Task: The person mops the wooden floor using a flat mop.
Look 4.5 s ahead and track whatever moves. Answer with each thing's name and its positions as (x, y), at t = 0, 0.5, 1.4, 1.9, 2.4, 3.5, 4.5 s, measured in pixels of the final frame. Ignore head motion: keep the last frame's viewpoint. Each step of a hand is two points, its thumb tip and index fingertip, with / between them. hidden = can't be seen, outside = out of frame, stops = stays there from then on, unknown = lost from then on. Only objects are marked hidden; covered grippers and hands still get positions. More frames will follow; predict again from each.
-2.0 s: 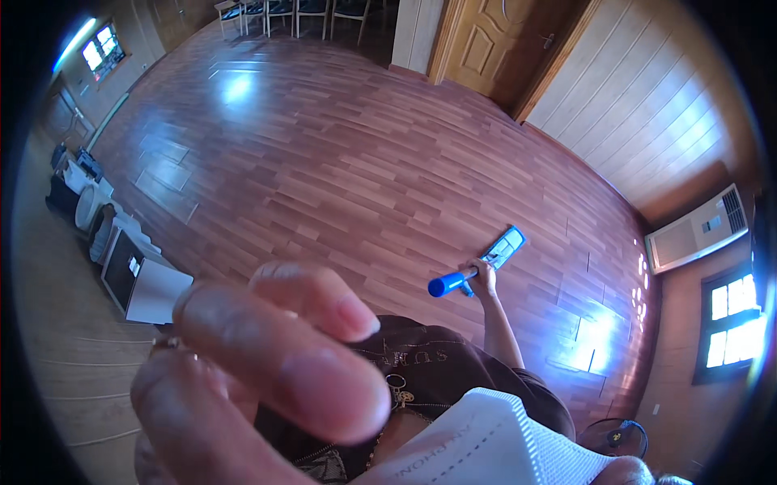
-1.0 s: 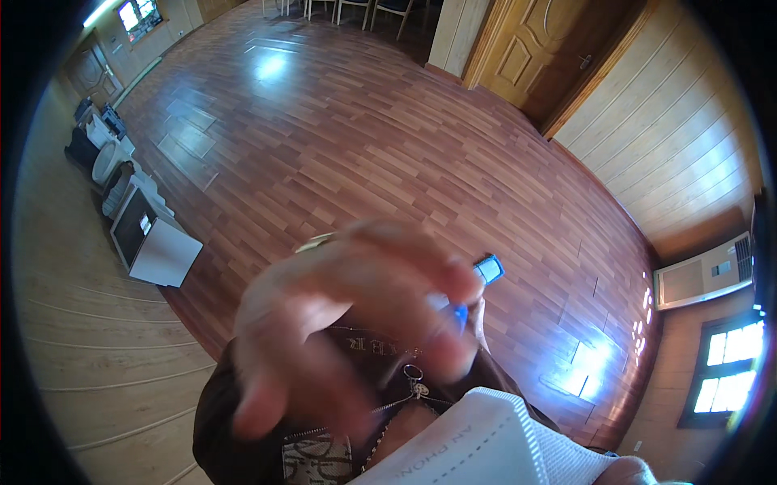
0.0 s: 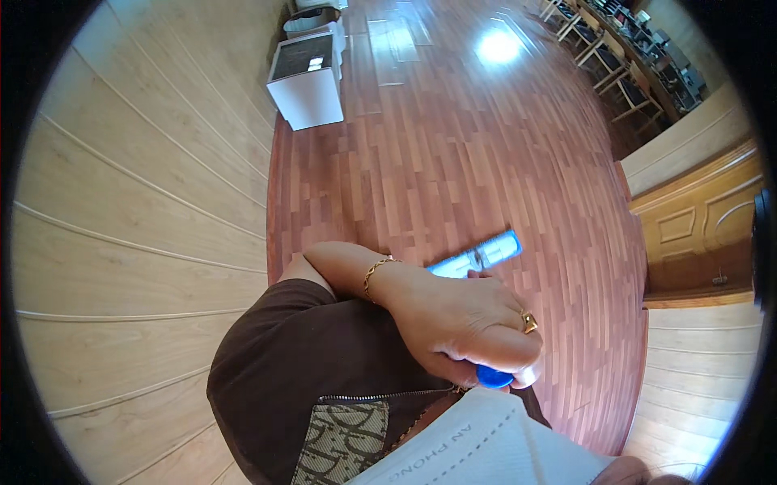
blue flat mop with metal handle: (478, 269) (430, 233) (523, 320) (539, 373) (535, 360) (456, 188) (453, 106)
left hand: (492, 393)/(500, 383) (441, 334)/(444, 328) (515, 368)/(516, 355) (540, 388)/(543, 380) (539, 374)/(544, 365) (454, 241)/(448, 216) (483, 125)/(482, 114)
right hand: (458, 270)/(462, 274) (412, 223)/(423, 227) (519, 299)/(520, 309) (522, 319)/(526, 320) (512, 310)/(517, 307) (452, 221)/(458, 208) (432, 128)/(435, 127)

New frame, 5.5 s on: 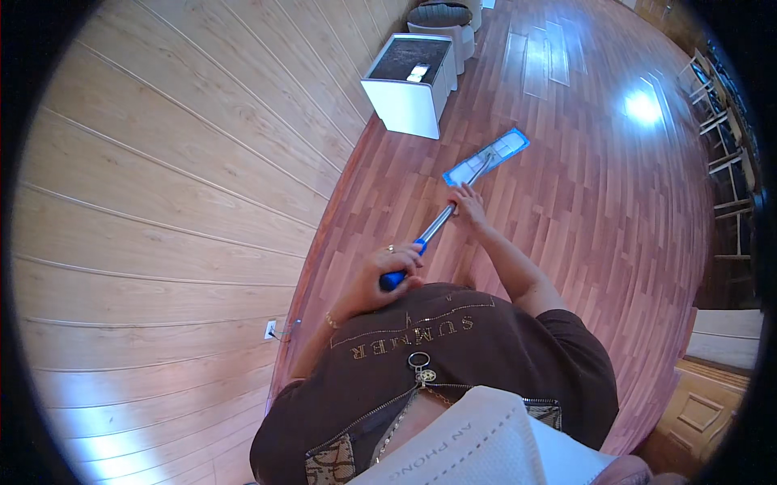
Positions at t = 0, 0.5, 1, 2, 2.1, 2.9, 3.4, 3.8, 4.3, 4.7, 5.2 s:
blue flat mop with metal handle: (448, 211) (432, 225) (463, 239) (484, 264) (480, 262) (454, 261) (509, 206) (559, 59) (593, 135) (559, 206) (482, 33)
left hand: (420, 284)/(413, 276) (373, 283)/(368, 280) (386, 285)/(381, 273) (424, 145)/(426, 145) (418, 144)/(416, 143) (352, 148)/(355, 157) (466, 93)/(471, 89) outside (580, 15)/(588, 15) (529, 50)/(541, 50) outside
right hand: (449, 210)/(450, 202) (433, 224)/(434, 221) (465, 231)/(471, 236) (487, 299)/(489, 307) (488, 297)/(490, 305) (452, 276)/(456, 277) (500, 254)/(504, 258) (546, 138)/(548, 140) (561, 220)/(560, 224) (544, 280)/(534, 293) (531, 156)/(536, 172)

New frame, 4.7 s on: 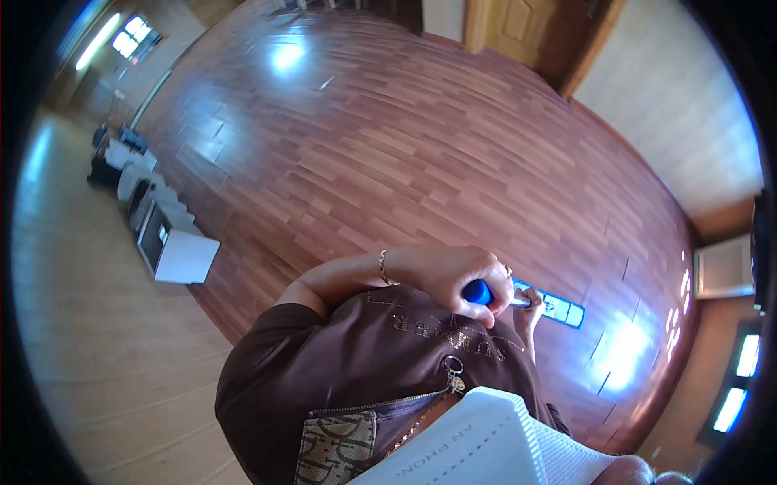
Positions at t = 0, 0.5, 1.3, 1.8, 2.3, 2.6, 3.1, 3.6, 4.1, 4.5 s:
blue flat mop with metal handle: (520, 301) (474, 367) hidden (596, 454) (498, 459) (452, 429) (552, 372) (560, 375) (486, 320) (398, 299)
left hand: (485, 324)/(483, 310) outside unknown
right hand: (517, 290)/(523, 301) (472, 300)/(489, 304) (626, 441)/(639, 432) (542, 404)/(543, 400) (487, 374)/(491, 370) (474, 353)/(479, 351) (537, 338)/(541, 337) (531, 324)/(534, 317) (446, 279)/(450, 234) (399, 288)/(380, 273)

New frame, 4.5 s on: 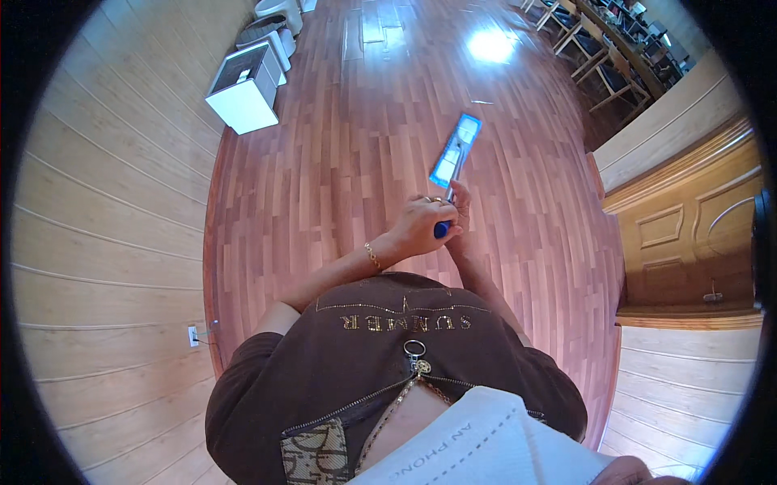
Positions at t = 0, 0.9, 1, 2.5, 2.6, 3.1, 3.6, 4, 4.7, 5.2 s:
blue flat mop with metal handle: (450, 194) (500, 269) (499, 296) (294, 171) (283, 174) (254, 200) (247, 291) (271, 336) (262, 247) (266, 190)
left hand: (458, 236)/(450, 222) (487, 289)/(498, 270) (492, 315)/(487, 301) (317, 180)/(316, 178) (303, 179)/(303, 177) (278, 197)/(274, 206) (264, 285)/(264, 290) (282, 338)/(280, 340) (284, 248)/(276, 249) (270, 185)/(271, 187)
right hand: (448, 201)/(447, 186) (528, 350)/(544, 327) (538, 403)/(570, 373) (301, 193)/(311, 194) (289, 198)/(299, 197) (266, 203)/(272, 191) (276, 257)/(274, 255) (279, 301)/(279, 299) (299, 227)/(306, 226) (283, 225)/(283, 221)

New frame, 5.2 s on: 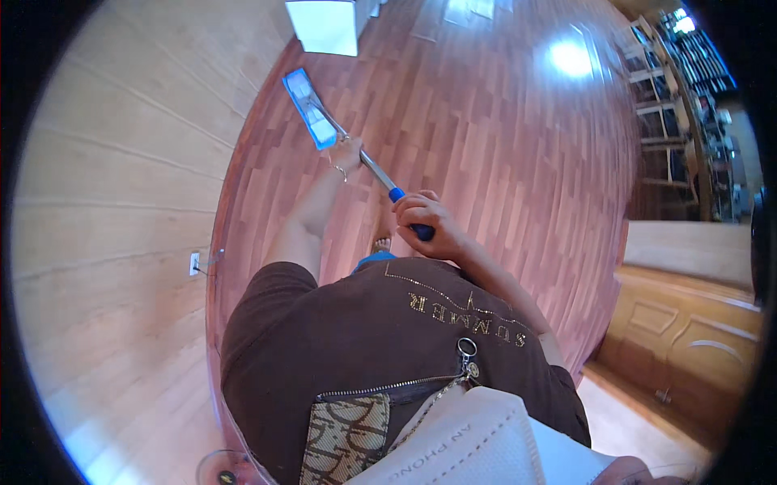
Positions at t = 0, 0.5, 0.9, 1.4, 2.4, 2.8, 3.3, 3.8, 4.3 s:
blue flat mop with metal handle: (368, 161) (468, 204) (518, 277) (516, 304) (299, 417) (321, 464) (353, 466) (394, 452) (478, 413)
left hand: (359, 148)/(359, 150) (458, 196)/(457, 195) (504, 266)/(501, 259) (502, 283)/(499, 280) (305, 380)/(301, 380) (325, 423)/(321, 427) (352, 433)/(349, 437) (389, 407)/(379, 408) (471, 352)/(455, 354)
right hand: (402, 230)/(406, 227) (503, 307)/(510, 308) (542, 391)/(552, 387) (594, 409)/(604, 395) (348, 467)/(349, 462) outside outside outside outside

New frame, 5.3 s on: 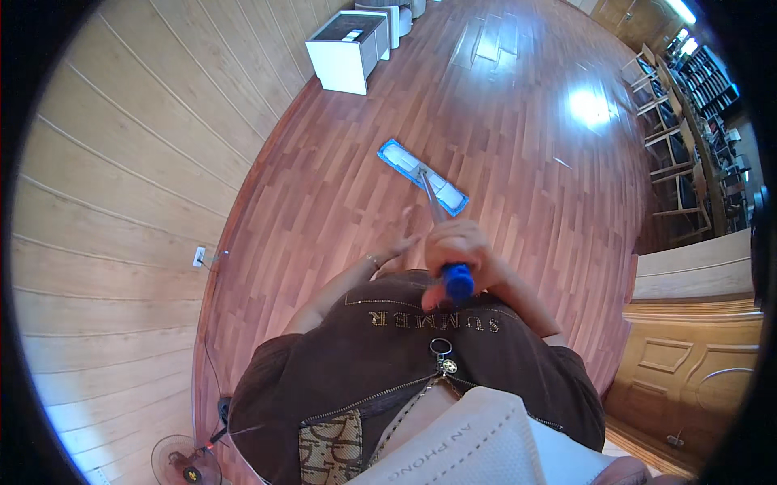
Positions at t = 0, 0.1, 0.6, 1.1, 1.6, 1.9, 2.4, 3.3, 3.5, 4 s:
blue flat mop with metal handle: (437, 211) (442, 190) (416, 154) (423, 122) (447, 117) (444, 122) (436, 182) (518, 307) (535, 341) (534, 431)
left hand: (419, 227)/(415, 207) (404, 233)/(395, 211) (407, 200)/(406, 143) (428, 133)/(424, 125) (452, 141)/(448, 131) (445, 148)/(438, 138) (381, 247)/(374, 234) (453, 397)/(474, 374) (490, 416)/(505, 395) (533, 457)/(537, 447)
right hand: (427, 314)/(442, 275) (420, 268)/(441, 243) (392, 172)/(405, 163) (407, 137)/(412, 136) (437, 131)/(438, 127) (436, 137)/(435, 132) (420, 194)/(423, 190) (487, 289)/(491, 292) (506, 316)/(510, 320) (514, 407)/(516, 411)

